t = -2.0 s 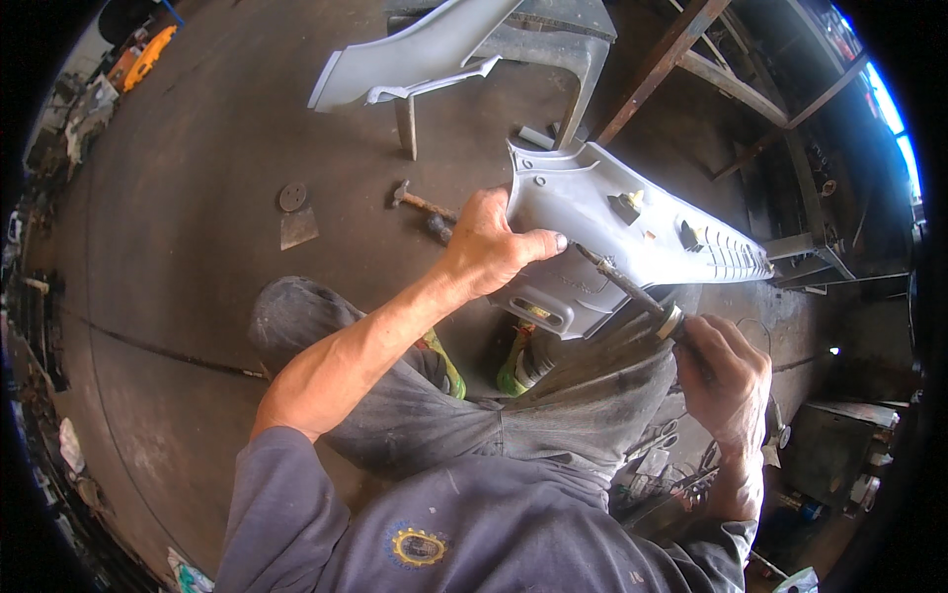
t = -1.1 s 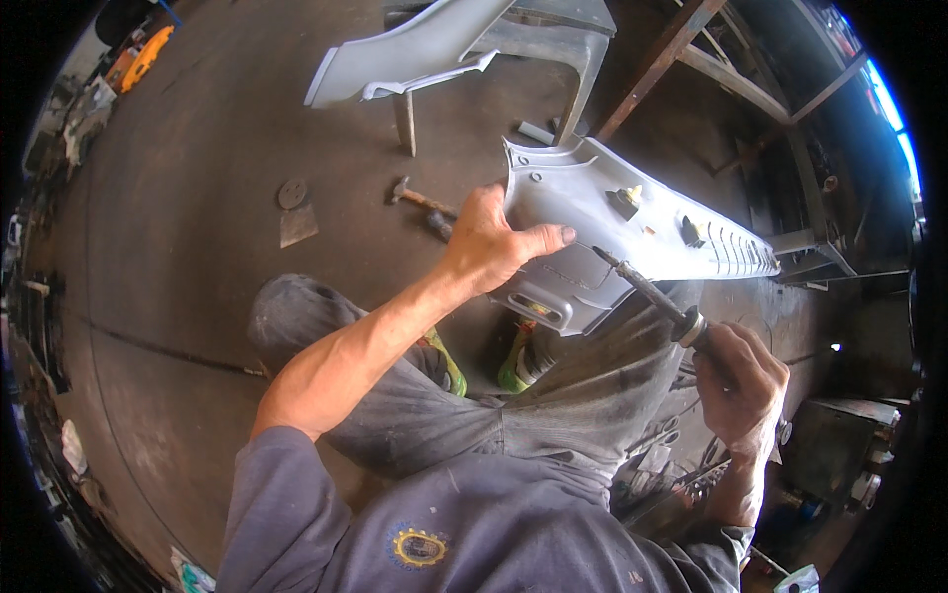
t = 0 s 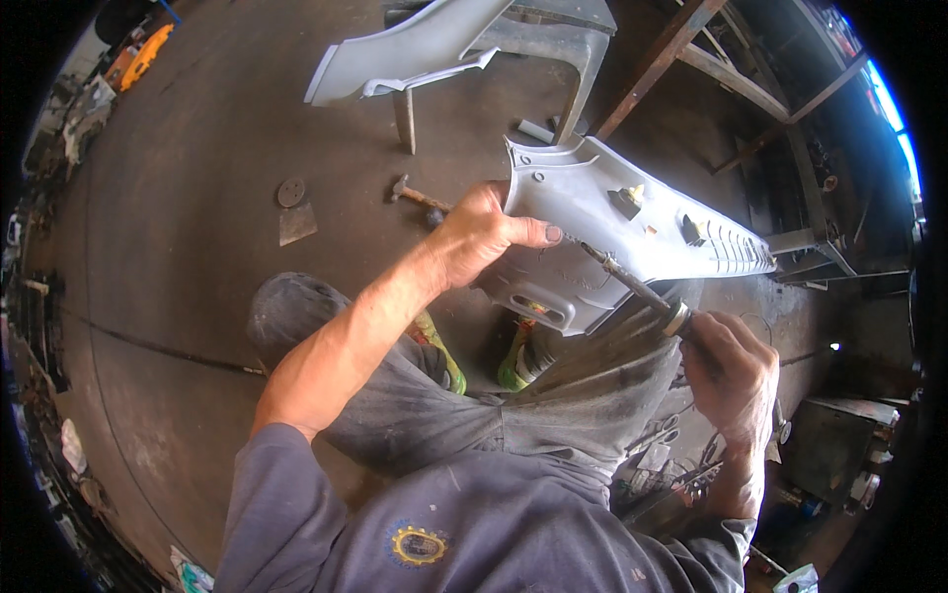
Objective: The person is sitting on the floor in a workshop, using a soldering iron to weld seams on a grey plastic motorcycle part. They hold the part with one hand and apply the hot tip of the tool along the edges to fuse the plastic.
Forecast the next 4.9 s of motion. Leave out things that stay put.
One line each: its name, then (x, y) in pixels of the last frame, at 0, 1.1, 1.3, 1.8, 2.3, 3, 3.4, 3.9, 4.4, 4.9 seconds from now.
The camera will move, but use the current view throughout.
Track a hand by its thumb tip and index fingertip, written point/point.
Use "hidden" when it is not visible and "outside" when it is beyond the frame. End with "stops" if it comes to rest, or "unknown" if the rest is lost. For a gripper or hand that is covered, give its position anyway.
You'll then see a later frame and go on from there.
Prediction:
soldering iron: (662, 307) (615, 226) (614, 226) (608, 224) (623, 250) (648, 312) (647, 309) (652, 305) stops
left hand: (561, 236)/(566, 203) (532, 239)/(553, 210) (533, 239)/(555, 211) (557, 241)/(563, 209) (566, 250)/(511, 189) (564, 249)/(518, 188) stops
right hand: (692, 343)/(695, 316) (610, 311)/(588, 261) (609, 309)/(590, 258) (614, 298)/(590, 255) (627, 318)/(616, 289) (671, 363)/(681, 330) (672, 353)/(676, 325) (684, 347)/(682, 322) (690, 340)/(688, 316) (688, 343)/(689, 316)

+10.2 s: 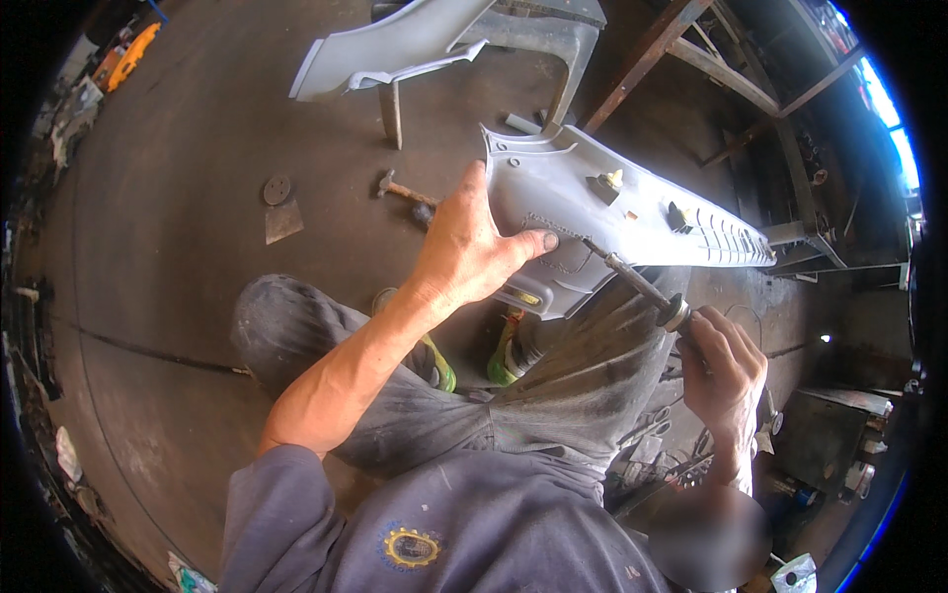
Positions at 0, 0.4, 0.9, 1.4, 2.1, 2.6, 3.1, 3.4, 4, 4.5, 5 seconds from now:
long grey plastic trim panel with welded patch: (591, 211) (589, 212) (585, 216) (589, 214) (589, 213) (586, 214) (584, 212) (581, 210) (582, 240) stops
soldering iron: (662, 302) (658, 301) (639, 348) (621, 339) (647, 330) (633, 328) (689, 330) (617, 361) (602, 376) (595, 384) (596, 381)
left hand: (545, 238)/(506, 180) (547, 240)/(507, 183) (535, 243)/(526, 205) (541, 241)/(528, 197) (535, 242)/(527, 201) (533, 241)/(523, 199) (517, 250)/(528, 211) (511, 251)/(526, 222) (489, 296)/(509, 264) (499, 308)/(515, 281) (499, 308)/(515, 276)
right hand: (691, 340)/(695, 319) (689, 338)/(689, 316) (653, 392)/(660, 361) (618, 386)/(638, 364) (651, 381)/(667, 356) (641, 377)/(658, 349) (685, 388)/(690, 355) (614, 417)/(632, 384) (597, 425)/(619, 405) (589, 425)/(609, 410) (592, 419)/(610, 405)

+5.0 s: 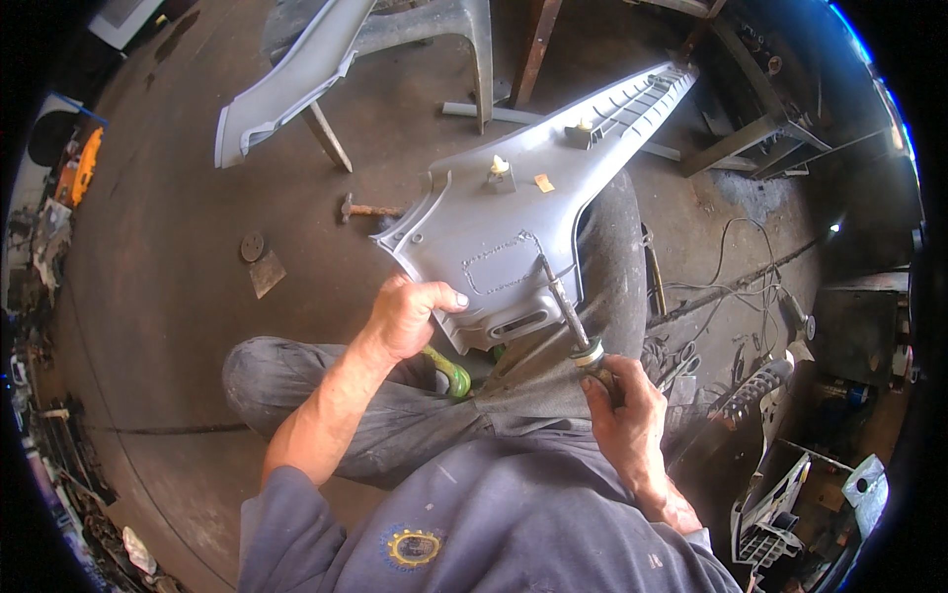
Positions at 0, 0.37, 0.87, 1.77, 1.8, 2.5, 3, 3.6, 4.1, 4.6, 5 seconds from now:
long grey plastic trim panel with welded patch: (521, 208) (520, 206) (519, 207) hidden hidden (513, 205) (501, 196) (512, 204) (510, 206) (518, 200) (521, 207)
soldering iron: (582, 341) (582, 339) (581, 338) (580, 345) (580, 345) (578, 339) (684, 285) (593, 218) (595, 213) (588, 212) (635, 239)
left hand: (456, 296)/(466, 260) (479, 286)/(473, 244) (480, 284)/(468, 237) unknown
right hand: (589, 381)/(603, 362) (590, 382)/(604, 360) (590, 383)/(602, 362) (591, 390)/(603, 372) (590, 389)/(602, 371) (587, 384)/(599, 363) (607, 331)/(616, 311) (521, 260)/(547, 234) (524, 257)/(551, 243) (530, 252)/(543, 230) (570, 280)/(562, 246)

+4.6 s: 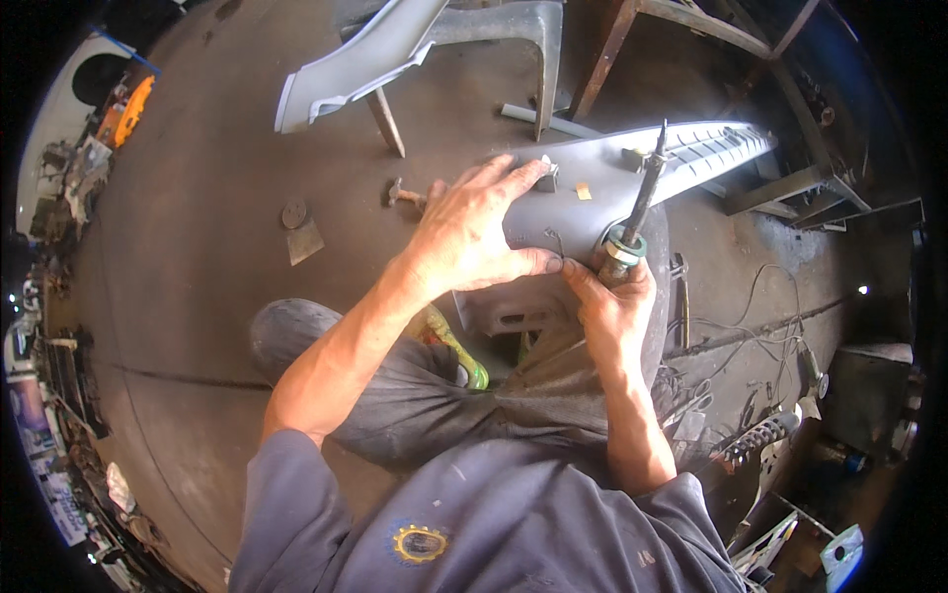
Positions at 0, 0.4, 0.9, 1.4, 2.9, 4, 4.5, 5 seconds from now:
long grey plastic trim panel with welded patch: (566, 211) (567, 218) (560, 300) (549, 294) (508, 161) (520, 169) stops
soldering iron: (631, 233) (672, 265) (648, 399) (645, 385) (653, 240) (618, 289) stops
left hand: (536, 266)/(524, 157) (550, 295)/(523, 178) (523, 401)/(512, 295) (520, 416)/(473, 324) (528, 229)/(461, 171) (541, 238)/(476, 171) stops
right hand: (570, 262)/(585, 243) (605, 296)/(601, 262) (579, 411)/(597, 401) (577, 424)/(591, 408) (650, 282)/(655, 257) (645, 329)/(649, 299) stops

